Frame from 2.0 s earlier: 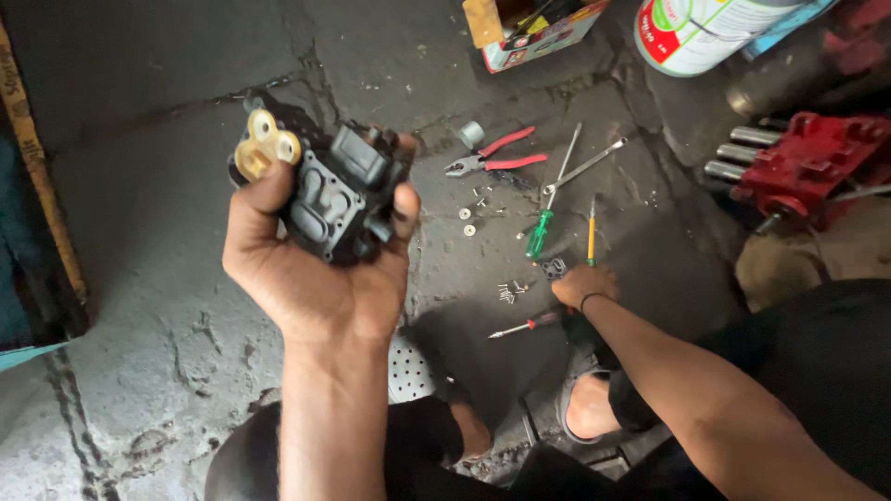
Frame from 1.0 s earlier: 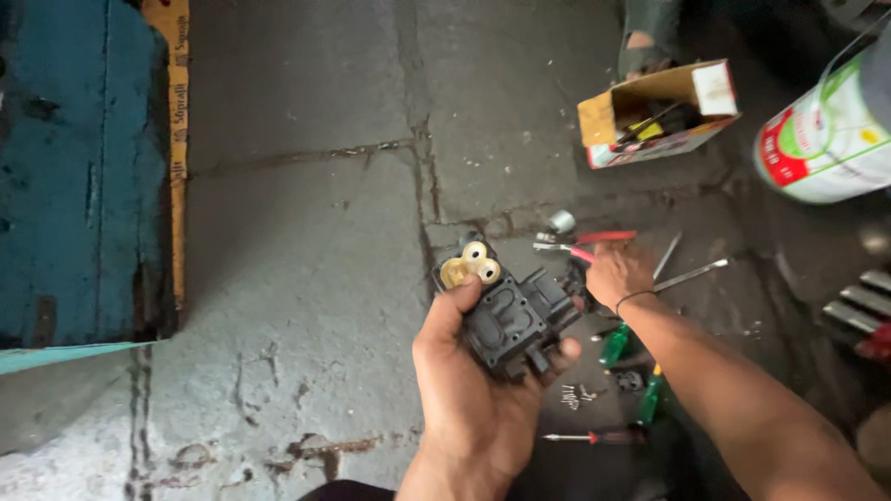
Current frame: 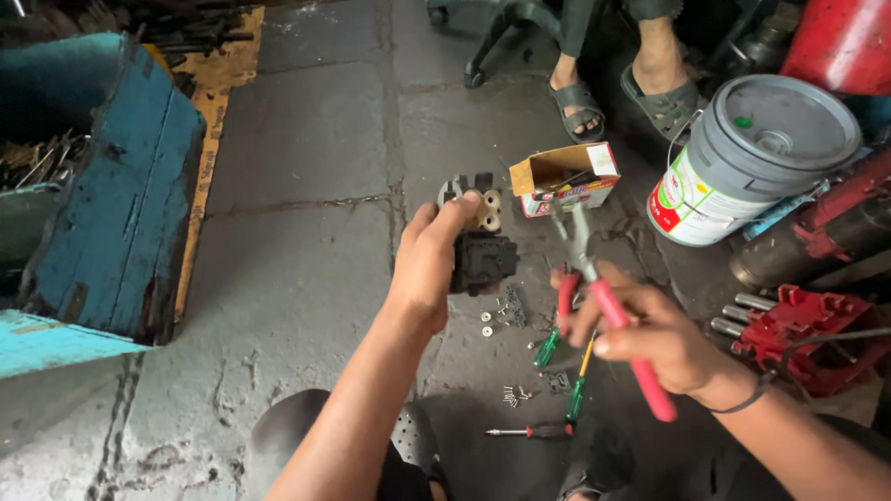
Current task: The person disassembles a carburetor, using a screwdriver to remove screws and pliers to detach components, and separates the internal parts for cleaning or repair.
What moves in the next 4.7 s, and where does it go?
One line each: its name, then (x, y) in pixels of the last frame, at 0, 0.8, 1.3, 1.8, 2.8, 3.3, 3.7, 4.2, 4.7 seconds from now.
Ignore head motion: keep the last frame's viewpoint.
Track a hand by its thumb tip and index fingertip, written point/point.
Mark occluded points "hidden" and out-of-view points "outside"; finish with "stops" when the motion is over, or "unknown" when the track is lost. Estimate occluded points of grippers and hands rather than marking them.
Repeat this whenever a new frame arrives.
black carburetor body with brass-colored fittings: (476, 237) (486, 258) (491, 259) (483, 268) (485, 270) (487, 267) (483, 257) (484, 242) (494, 242)
red-handled pliers: (593, 285) (571, 281) (567, 307) (548, 310) (553, 314) (555, 379) (581, 295) (583, 306) (567, 333)
black carburetor cover: (490, 257) (492, 268) (498, 262) (493, 265) (494, 266) (496, 264) (498, 251) (507, 248) (502, 268)
left hand: (468, 193)/(476, 213) (470, 210)/(497, 237) (473, 218)/(495, 233) (477, 234)/(492, 241) (477, 237)/(500, 248) (473, 235)/(500, 251) (465, 227)/(502, 239) (432, 202)/(484, 213) (481, 227)/(486, 224)
right hand: (604, 350)/(583, 341) (587, 325)/(585, 296) (566, 322)/(585, 301) (553, 337)/(569, 317) (560, 336)/(577, 320) (548, 338)/(562, 322) (578, 318)/(582, 321) (611, 306)/(614, 363) (617, 348)/(628, 397)

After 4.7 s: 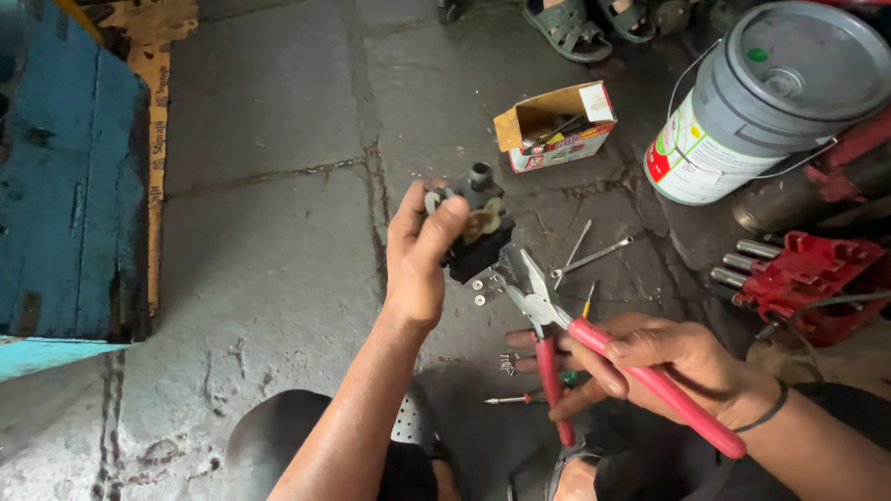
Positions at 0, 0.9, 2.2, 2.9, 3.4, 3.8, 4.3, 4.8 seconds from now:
black carburetor body with brass-colored fittings: (471, 223) (491, 238) (474, 227) (437, 220) (447, 225) (452, 226) (457, 230) (431, 231)
red-handled pliers: (560, 327) (555, 324) (559, 328) (559, 300) (534, 316) (535, 316) (541, 317) (547, 299)
black carburetor cover: (482, 252) hidden (482, 257) (460, 229) (457, 254) (460, 256) (462, 260) (450, 245)
left hand: (454, 206)/(460, 200) (514, 241)/(487, 218) (461, 196)/(463, 206) (381, 180)/(432, 182) (429, 194)/(433, 206) (445, 201)/(438, 208) (448, 206)/(444, 212) (379, 195)/(416, 194)
right hand: (618, 344)/(631, 394) (603, 349)/(618, 378) (578, 363)/(545, 373) (597, 362)/(560, 355) (593, 383)/(553, 381) (595, 385)/(560, 383) (604, 382)/(592, 383) (592, 370)/(573, 369)

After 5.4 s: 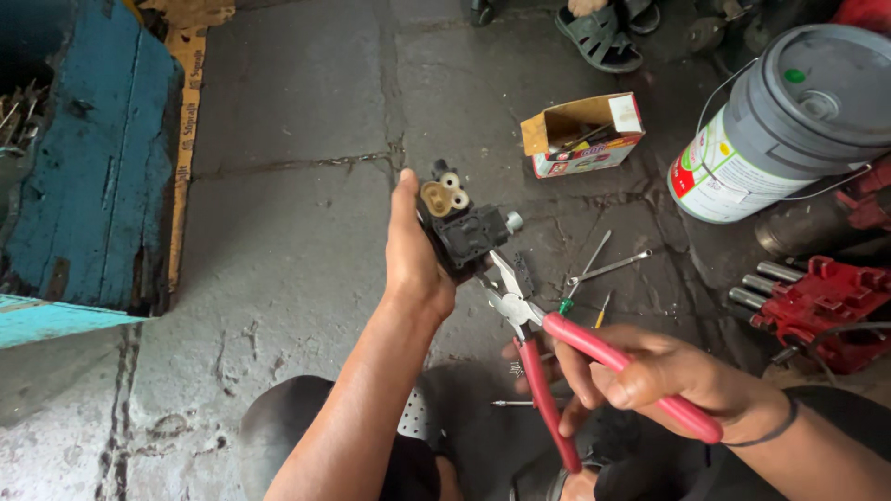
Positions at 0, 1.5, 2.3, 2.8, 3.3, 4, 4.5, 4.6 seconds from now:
black carburetor body with brass-colored fittings: (459, 223) (482, 257) (484, 252) (484, 249) (509, 250) (519, 253) (504, 240) (503, 240)
red-handled pliers: (539, 331) (546, 275) (543, 280) (542, 285) (625, 261) (586, 294) (602, 267) (597, 270)
black carburetor cover: (482, 230) (485, 246) (490, 244) (493, 239) (544, 256) (558, 250) (537, 253) (537, 253)
left hand: (404, 175)/(458, 188) (462, 219)/(499, 235) (460, 216)/(499, 233) (459, 211)/(489, 237) (480, 227)/(495, 223) (501, 236)/(495, 221) (503, 240)/(465, 196) (507, 242)/(466, 194)
right hand: (621, 397)/(601, 405) (560, 307)/(561, 271) (561, 311)/(560, 280) (560, 313)/(566, 275) (581, 283)/(584, 261) (559, 289)/(575, 275) (567, 277)/(565, 281) (560, 281)/(562, 285)

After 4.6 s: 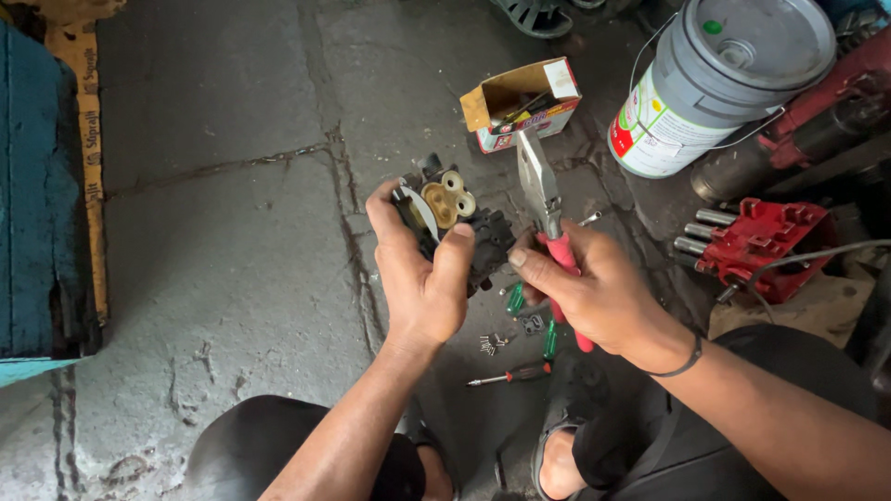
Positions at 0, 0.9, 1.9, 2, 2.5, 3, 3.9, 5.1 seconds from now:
black carburetor body with brass-colored fittings: (454, 225) (450, 221) (446, 216) (448, 217) (420, 195) (399, 204) (397, 219) (383, 216)
red-handled pliers: (555, 242) (557, 234) hidden (606, 287) (562, 265) (532, 362) stops
yellow-shaft screwdriver with green handle: (551, 328) (551, 328) (551, 328) (551, 328) (551, 328) (532, 231) (517, 320) (604, 104)
black carburetor cover: (490, 235) (489, 220) (482, 216) (484, 217) (444, 195) (430, 207) (404, 208) (395, 206)
left hand: (458, 228)/(409, 182) (449, 220)/(413, 184) (409, 180)/(439, 177) (413, 183)/(440, 180) (398, 165)/(422, 176) (404, 186)/(418, 183) (350, 174)/(404, 187) (345, 176)/(379, 188)
right hand: (518, 260)/(521, 264) (534, 245)/(522, 254) (567, 270)/(578, 282) (570, 286)/(578, 291) (581, 327)/(604, 316) (550, 329)/(553, 317) (525, 341)/(535, 333) (644, 175)/(629, 136)

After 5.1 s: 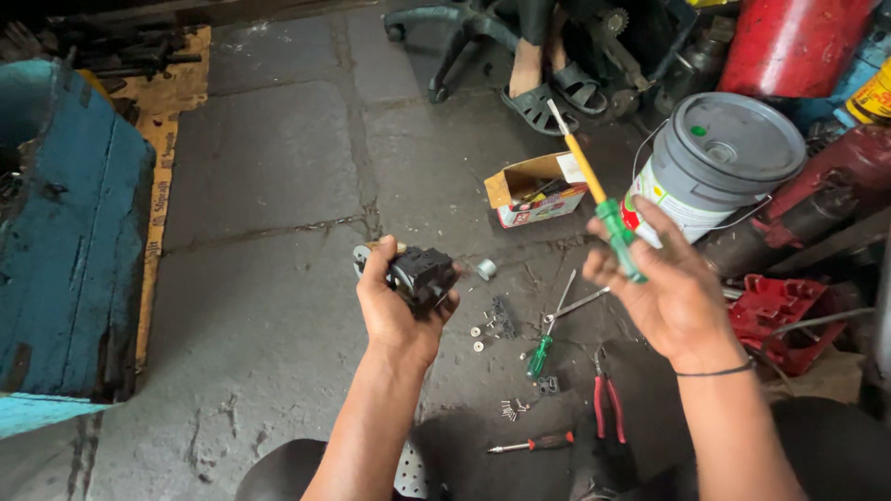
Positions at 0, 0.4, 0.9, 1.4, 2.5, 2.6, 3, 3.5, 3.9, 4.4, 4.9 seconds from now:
black carburetor body with brass-colored fittings: (414, 274) (398, 274) (365, 259) (383, 262) (376, 256) (375, 262) (375, 263) (376, 261) (377, 265) (384, 267) (386, 268)
yellow-shaft screwdriver with green handle: (596, 192) (524, 275) (494, 324) (491, 314) (503, 304) (515, 293) (501, 296) (503, 294) (505, 293) (513, 296) (514, 298)
black carburetor cover: (425, 266) (413, 267) (378, 249) (391, 251) (387, 248) (382, 253) (380, 252) (380, 250) (383, 254) (393, 261) (393, 262)
left hand: (386, 240)/(412, 251) (387, 250)/(403, 248) (342, 236)/(377, 231) (348, 232)/(390, 235) (350, 230)/(371, 235) (346, 232)/(368, 237) (339, 232)/(374, 235) (341, 233)/(370, 236) (344, 235)/(377, 240) (369, 237)/(390, 245) (369, 238)/(394, 248)
right hand: (634, 248)/(621, 216) (561, 322)/(540, 282) (548, 361)/(520, 322) (543, 351)/(513, 319) (537, 335)/(516, 307) (555, 316)/(536, 290) (535, 326)/(519, 298) (537, 321)/(523, 298) (537, 318)/(523, 299) (548, 319)/(535, 296) (545, 322)/(536, 301)

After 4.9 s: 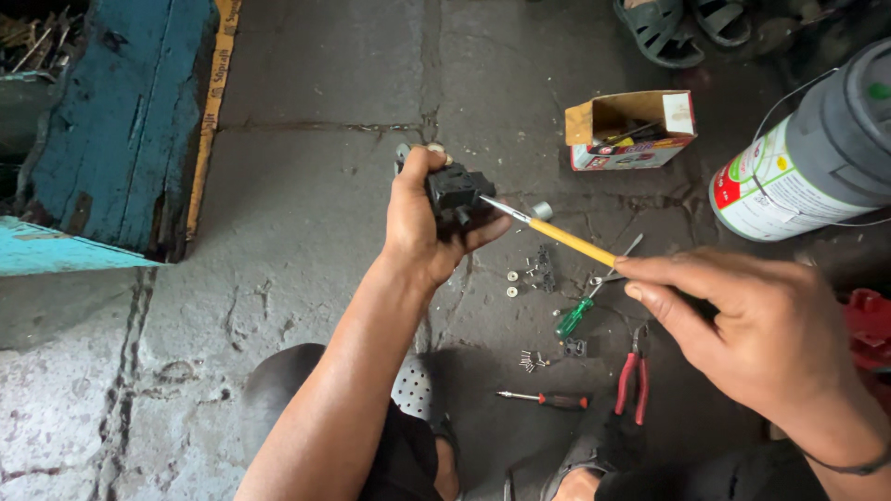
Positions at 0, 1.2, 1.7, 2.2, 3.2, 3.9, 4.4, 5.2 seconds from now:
black carburetor body with brass-colored fittings: (451, 192) (485, 189) (503, 209) (519, 227) (585, 248) (586, 239) (575, 239) (567, 224)
yellow-shaft screwdriver with green handle: (601, 256) hidden hidden hidden (694, 193) (701, 211) (636, 220) (764, 175)
black carburetor cover: (461, 186) hidden hidden hidden (628, 229) (642, 238) (638, 231) (631, 218)
left hand: (439, 155)/(464, 171) (470, 150)/(489, 154) unknown
right hand: (635, 292)/(631, 265) (504, 265)/(501, 238) unknown

